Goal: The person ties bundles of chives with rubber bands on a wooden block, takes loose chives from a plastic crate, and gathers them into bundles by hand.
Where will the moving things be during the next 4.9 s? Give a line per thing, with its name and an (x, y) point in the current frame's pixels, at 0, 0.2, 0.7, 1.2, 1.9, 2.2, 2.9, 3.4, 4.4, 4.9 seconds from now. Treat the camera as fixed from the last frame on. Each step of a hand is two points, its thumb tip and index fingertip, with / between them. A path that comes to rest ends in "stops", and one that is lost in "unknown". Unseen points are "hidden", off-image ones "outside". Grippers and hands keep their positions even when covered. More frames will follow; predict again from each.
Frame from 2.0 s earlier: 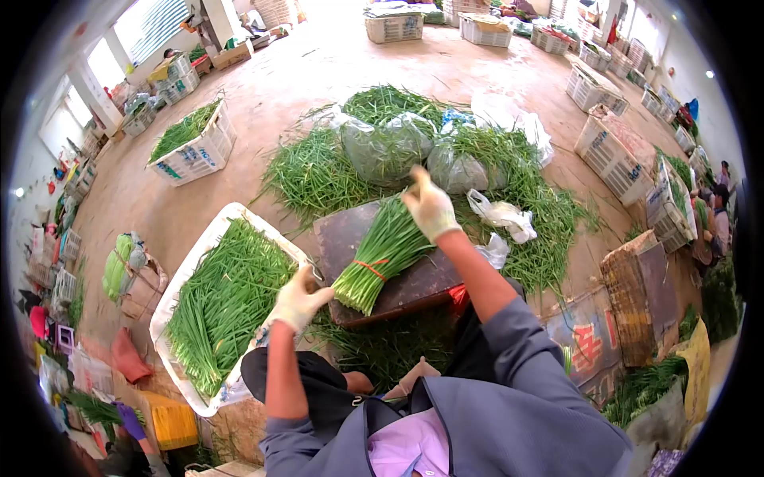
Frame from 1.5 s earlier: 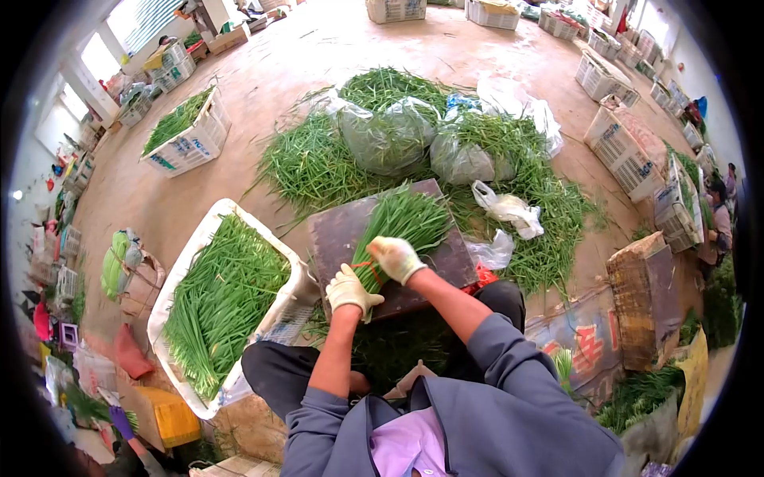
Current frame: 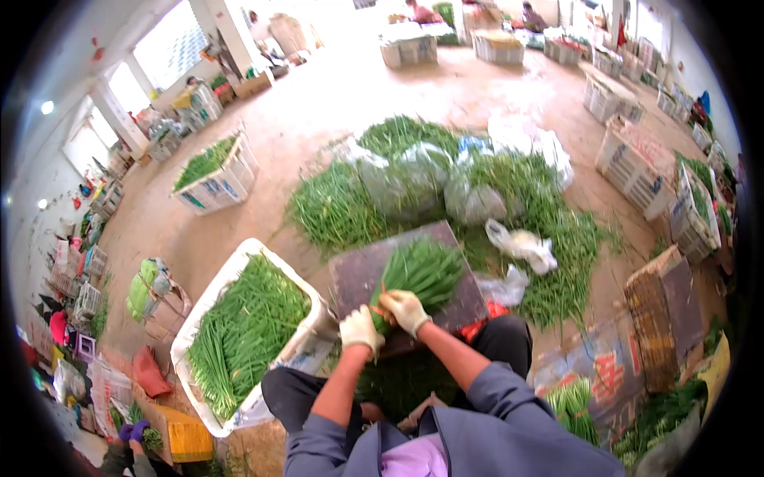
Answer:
chive bundle tied with a red band: (413, 281) (413, 283) (412, 288) (417, 287) (385, 285) (367, 290) (341, 315) (335, 313) (332, 325) (328, 322)
left hand: (378, 336)/(365, 314) (381, 334)/(373, 320) (385, 339)/(367, 320) (391, 320)/(389, 321) (378, 326)/(360, 306) (381, 337)/(381, 319) (327, 319)/(339, 308) (319, 328)/(343, 310) (336, 331)/(340, 319) (333, 331)/(333, 319)
right hand: (382, 298)/(382, 310) (385, 297)/(385, 310) (396, 317)/(397, 328) (391, 312)/(387, 319) (392, 314)/(397, 317) (382, 318)/(382, 307) (368, 360)/(375, 320) (368, 357)/(364, 338) (350, 347)/(358, 333) (345, 341)/(350, 334)

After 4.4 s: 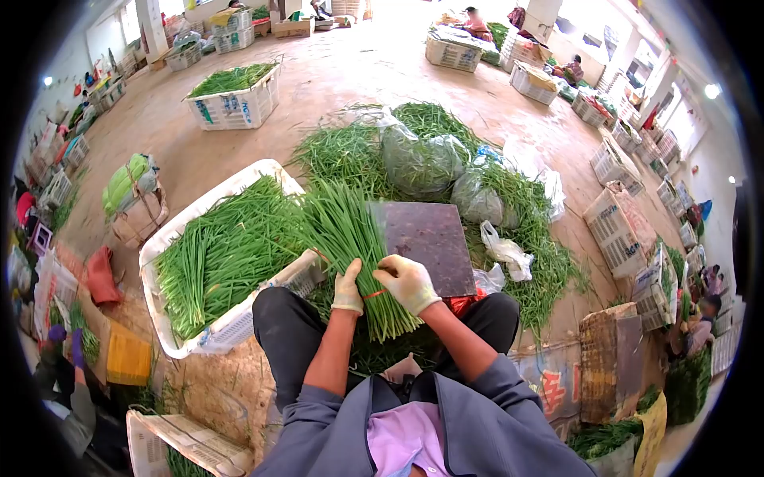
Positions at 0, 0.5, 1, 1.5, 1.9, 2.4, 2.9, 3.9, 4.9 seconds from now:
chive bundle tied with a red band: (356, 253) (351, 250) (347, 250) (352, 249) (351, 253) (436, 250) (607, 434) (506, 413) hidden
left hand: (356, 261)/(358, 252) (352, 260)/(352, 250) (351, 259)/(350, 249) (354, 259)/(353, 249) (327, 258)/(356, 249) (420, 243)/(433, 242) (560, 320)/(567, 288) (353, 221)/(342, 203) (205, 310)/(177, 298)
right hand: (375, 275)/(384, 265) (370, 269)/(374, 265) (368, 271)/(374, 266) (377, 273)/(376, 269) (410, 273)/(408, 276) (433, 308)/(454, 274) (583, 434)/(588, 417) (534, 401)/(539, 398) (525, 299)/(533, 287)

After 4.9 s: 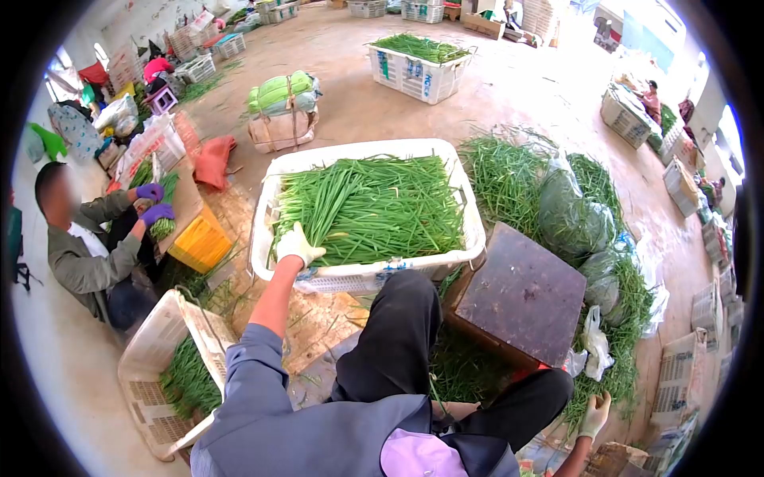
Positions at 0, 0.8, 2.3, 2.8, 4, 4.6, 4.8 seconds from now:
left hand: (320, 250)/(295, 223) (282, 199)/(286, 180) (299, 195)/(297, 186) (305, 198)/(302, 189) (329, 226)/(320, 216) (320, 213)/(312, 209) (326, 225)/(323, 220)
right hand: (592, 399)/(604, 391) (568, 349)/(577, 336) (573, 351)/(576, 346) (571, 347)/(574, 344) (339, 218)/(343, 228) (342, 227)/(350, 241) (344, 216)/(350, 232)

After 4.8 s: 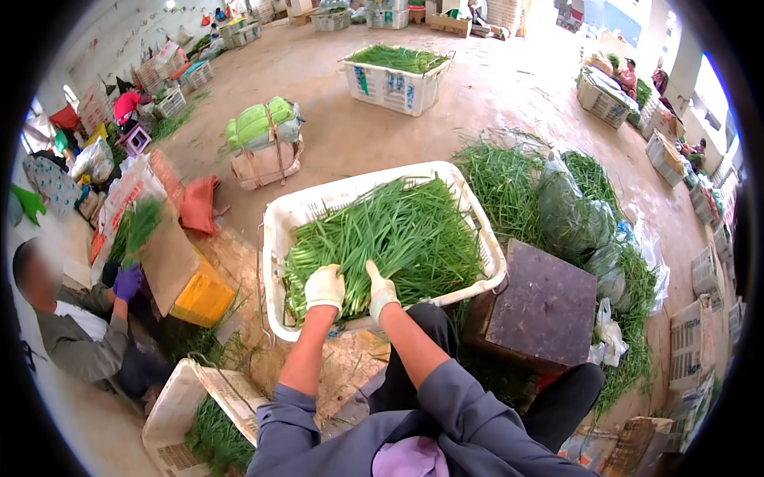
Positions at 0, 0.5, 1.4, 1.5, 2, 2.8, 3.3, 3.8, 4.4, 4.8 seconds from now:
bunch of loose chives: (368, 248) (365, 254) (429, 276) (496, 287) (560, 337) (552, 348) (533, 319) (520, 269) (617, 308) (643, 343)
left hand: (345, 277)/(340, 270) (331, 271)/(322, 275) (356, 269)/(336, 242) (357, 270)/(335, 242) (418, 263)/(407, 240) (557, 324)/(562, 319) (535, 299)/(539, 290) (531, 241)/(528, 245) (578, 337)/(582, 316) (519, 354)/(517, 352)
right hand: (364, 264)/(369, 278) (362, 273)/(370, 277) (440, 306)/(423, 304) (510, 340)/(488, 324) (547, 362)/(539, 365) (553, 398)/(539, 377) (574, 346)/(568, 343) (540, 371)/(547, 360) (616, 322)/(616, 310) (668, 315)/(658, 317)

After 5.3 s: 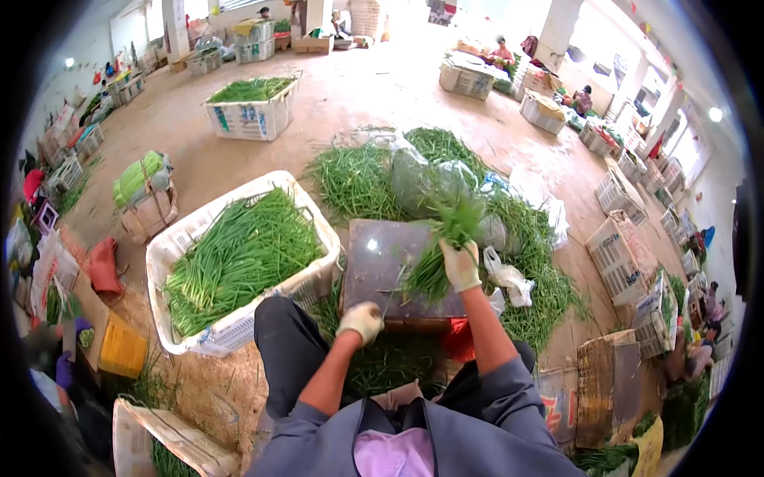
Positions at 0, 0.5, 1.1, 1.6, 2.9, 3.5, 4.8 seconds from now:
bunch of loose chives: (444, 248) (446, 238) (492, 246) (407, 243) (299, 241) (308, 240) (316, 251)
left hand: (380, 317)/(377, 308) (423, 293)/(415, 242) (375, 327)/(370, 317) (425, 275)/(421, 249) (296, 223)/(302, 227) (298, 221)/(303, 220) (305, 234)/(324, 213)
right hand: (434, 234)/(434, 226) (430, 240)/(429, 238) (507, 193)/(499, 206) (401, 228)/(409, 203) (373, 317)/(374, 315) (392, 270)/(392, 267) (357, 270)/(355, 259)

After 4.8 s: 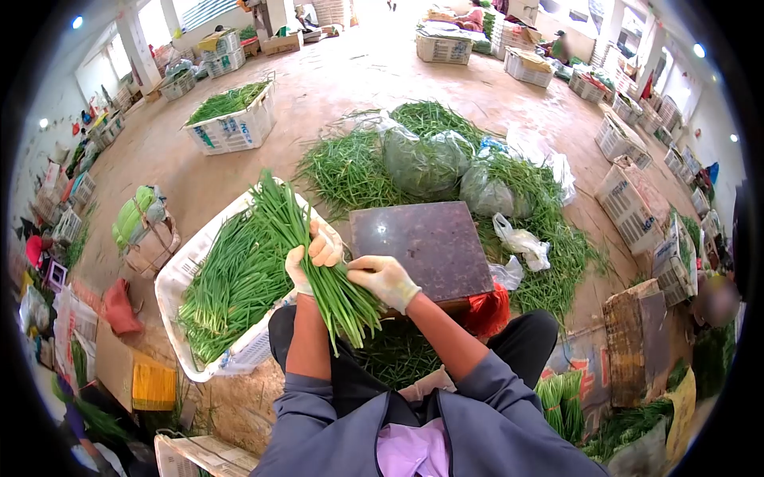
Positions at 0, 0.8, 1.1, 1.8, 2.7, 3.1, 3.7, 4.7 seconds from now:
bunch of loose chives: (313, 262) (308, 263) (309, 260) (310, 259) (304, 260) (298, 266) (285, 268) (343, 258)
left hand: (298, 248)/(313, 222) (295, 244)/(309, 219) (296, 242)/(309, 219) (292, 240)/(306, 215) (289, 241)/(297, 218) (276, 246)/(278, 229) (278, 250)/(287, 248) (367, 267)/(371, 254)
right hand: (359, 274)/(355, 262) (359, 307)/(359, 299) (366, 318)/(370, 312) (390, 304)/(385, 296) (362, 320)/(363, 291) (380, 315)/(381, 316) (392, 284)/(394, 262) (369, 327)/(374, 295)

